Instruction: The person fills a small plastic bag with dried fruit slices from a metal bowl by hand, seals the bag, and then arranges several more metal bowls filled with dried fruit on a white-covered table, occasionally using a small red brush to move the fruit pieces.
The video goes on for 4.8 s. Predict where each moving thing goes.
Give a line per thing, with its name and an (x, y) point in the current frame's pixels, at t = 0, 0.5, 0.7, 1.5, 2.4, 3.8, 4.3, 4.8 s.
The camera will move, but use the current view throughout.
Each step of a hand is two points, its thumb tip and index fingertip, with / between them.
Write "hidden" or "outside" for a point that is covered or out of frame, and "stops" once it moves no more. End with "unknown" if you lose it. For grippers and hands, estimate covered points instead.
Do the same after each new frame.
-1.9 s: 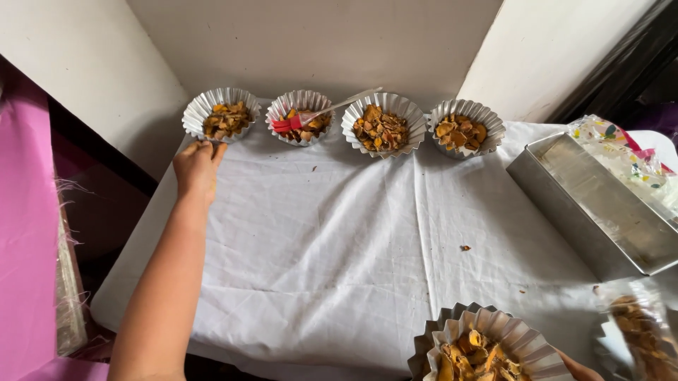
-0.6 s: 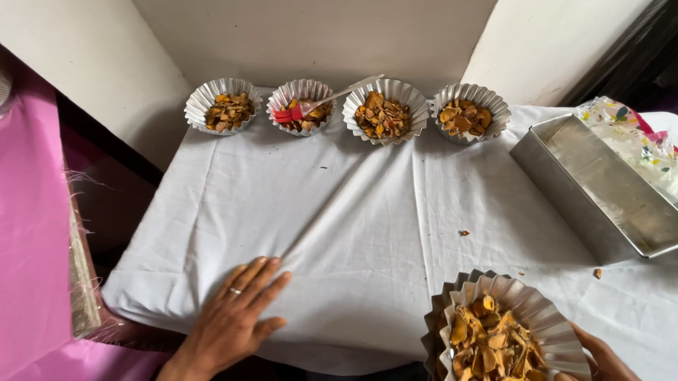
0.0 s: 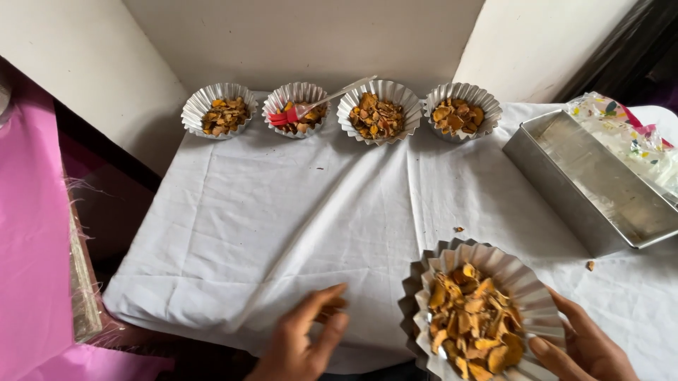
fluted metal bowl of dried fruit: (429, 288) (415, 296) (402, 308) (201, 177) stops
fluted metal bowl of dried fruit: (487, 315) (463, 325) (466, 324) (480, 320) (380, 304) (293, 175) stops
left hand: (343, 320)/(346, 286) (388, 319)/(407, 306) (378, 321)/(395, 310) (174, 213)/(161, 211) (335, 298)/(336, 269) (258, 210)/(241, 193) (263, 211)/(244, 191) (265, 212)/(245, 191)
right hand: (532, 342)/(535, 291) (512, 336)/(509, 289) (522, 340)/(518, 291) (537, 342)/(541, 295) (460, 340)/(460, 285) unknown

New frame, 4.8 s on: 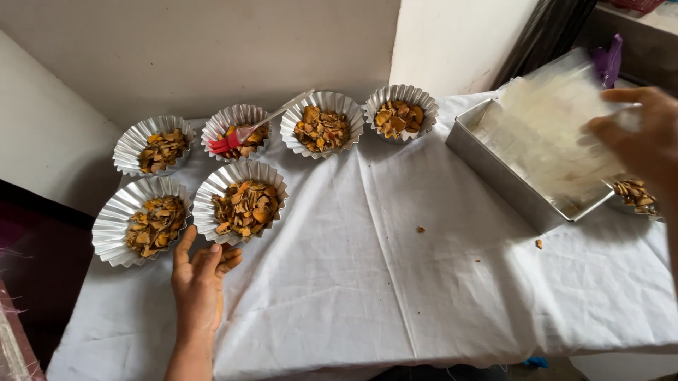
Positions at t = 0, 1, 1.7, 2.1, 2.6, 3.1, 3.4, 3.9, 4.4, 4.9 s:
clear plastic bags: (551, 127) (523, 148) stops
fluted metal bowl of dried fruit: hidden hidden hidden hidden (352, 199) (328, 192) stops
left hand: (215, 248)/(192, 228) (204, 245)/(184, 229) (241, 254)/(238, 241) (405, 374)/(405, 320) (396, 373)/(396, 347) (400, 376)/(396, 345) (399, 377)/(395, 344) (397, 371)/(393, 343) stops

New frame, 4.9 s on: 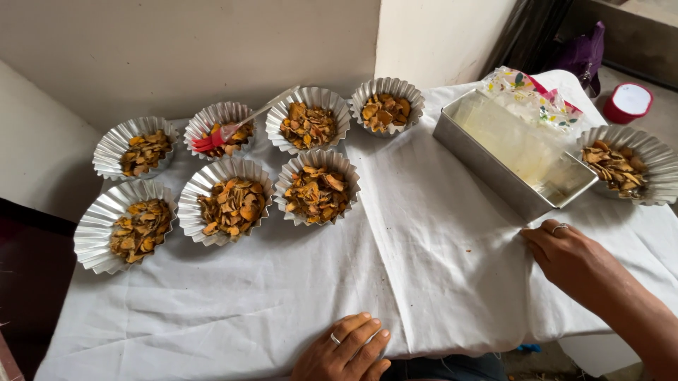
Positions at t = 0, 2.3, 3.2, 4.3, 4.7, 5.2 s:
fluted metal bowl of dried fruit: (625, 164) (459, 239) (226, 314) (197, 301) stops
left hand: (390, 362)/(386, 334) (424, 340)/(429, 325) (262, 362)/(249, 350) (206, 353)/(162, 353) (204, 352)/(163, 352) (199, 352)/(173, 344)
right hand: (538, 247)/(525, 233) (528, 307)/(503, 273) (393, 327)/(373, 291) (470, 292)/(462, 251) (466, 294)/(456, 252) (466, 294)/(453, 253)

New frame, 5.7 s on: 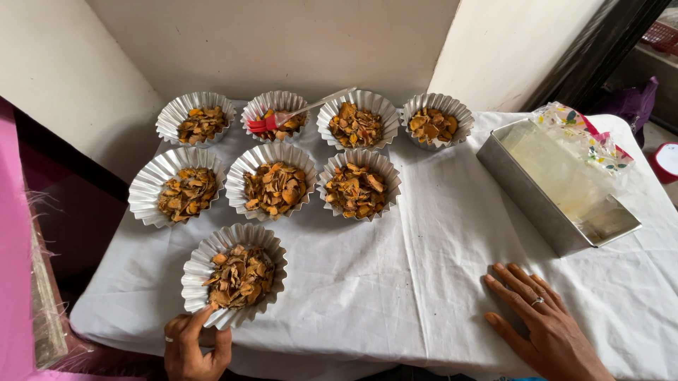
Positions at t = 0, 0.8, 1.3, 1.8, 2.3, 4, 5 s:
fluted metal bowl of dried fruit: (234, 275) (265, 289) (270, 291) (265, 288) (267, 284) (261, 283) (271, 276)
left hand: (224, 325)/(206, 310) (247, 337)/(233, 322) (249, 341)/(237, 326) (244, 333)/(232, 323) (247, 331)/(235, 316) (243, 332)/(228, 315) (248, 326)/(230, 304)
right hand: (491, 319)/(487, 276) (493, 319)/(487, 278) (492, 319)/(487, 278) (492, 320)/(486, 278) (491, 319)/(486, 277) (553, 317)/(580, 292) unknown

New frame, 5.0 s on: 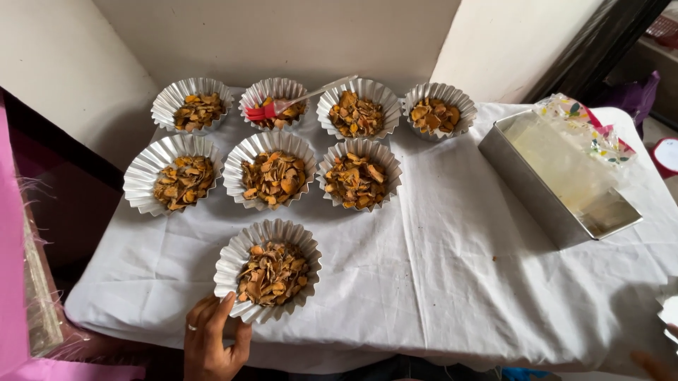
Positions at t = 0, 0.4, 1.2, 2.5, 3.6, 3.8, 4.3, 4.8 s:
fluted metal bowl of dried fruit: (268, 270) (271, 272) (113, 284) stops
empty fluted metal bowl: hidden (648, 266) (453, 184) stops
red brush with clear handle: (286, 105) (286, 105) (286, 105) (286, 105) (247, 54) (255, 125) (277, 171) (306, 198)
left hand: (245, 320)/(226, 299) (247, 324)/(241, 305) (241, 187)/(221, 193) (199, 186)/(190, 165) (260, 74)/(255, 78) (277, 132)/(269, 126) (316, 149)/(302, 147) (350, 175)/(342, 160)

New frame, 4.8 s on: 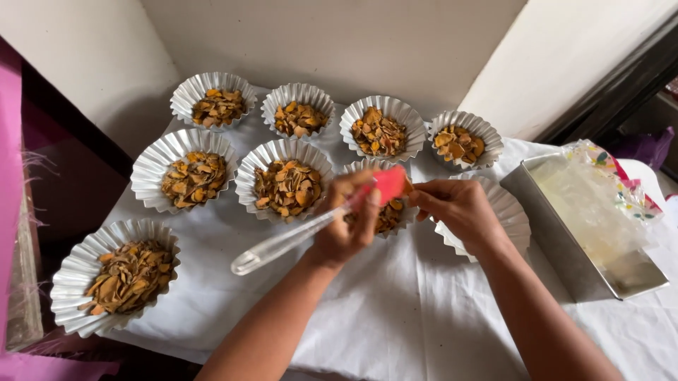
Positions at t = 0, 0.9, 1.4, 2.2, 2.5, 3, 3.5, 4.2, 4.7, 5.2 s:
red brush with clear handle: (334, 214) (333, 196) (321, 190) (321, 189) (310, 181) (316, 184) (317, 186) (325, 183) (327, 184) (346, 189)
dried fruit slice: (408, 188) (466, 237) stops
dried fruit slice: hidden hidden (382, 191) (466, 203) hidden hidden hidden (447, 218) stops
dried fruit slice: hidden hidden hidden hidden hidden (376, 184) (379, 186) hidden hidden (461, 222)
dried fruit slice: hidden hidden hidden hidden hidden hidden hidden hidden (377, 202) (414, 165)
left hand: (381, 195)/(374, 178) (365, 178)/(359, 163) (355, 170)/(350, 155) (356, 174)/(353, 162) (344, 165)/(339, 155) (351, 170)/(350, 161) (353, 170)/(351, 163) (358, 173)/(355, 164) (362, 172)/(359, 163) (376, 190)/(374, 184)
right hand: (416, 198)/(415, 193) (448, 192)/(455, 181) (383, 193)/(384, 185) (476, 190)/(466, 184) (395, 206)/(389, 192) (377, 210)/(377, 202) (394, 188)/(392, 186) (435, 197)/(425, 192) (383, 201)/(379, 192) (422, 172)/(423, 167)

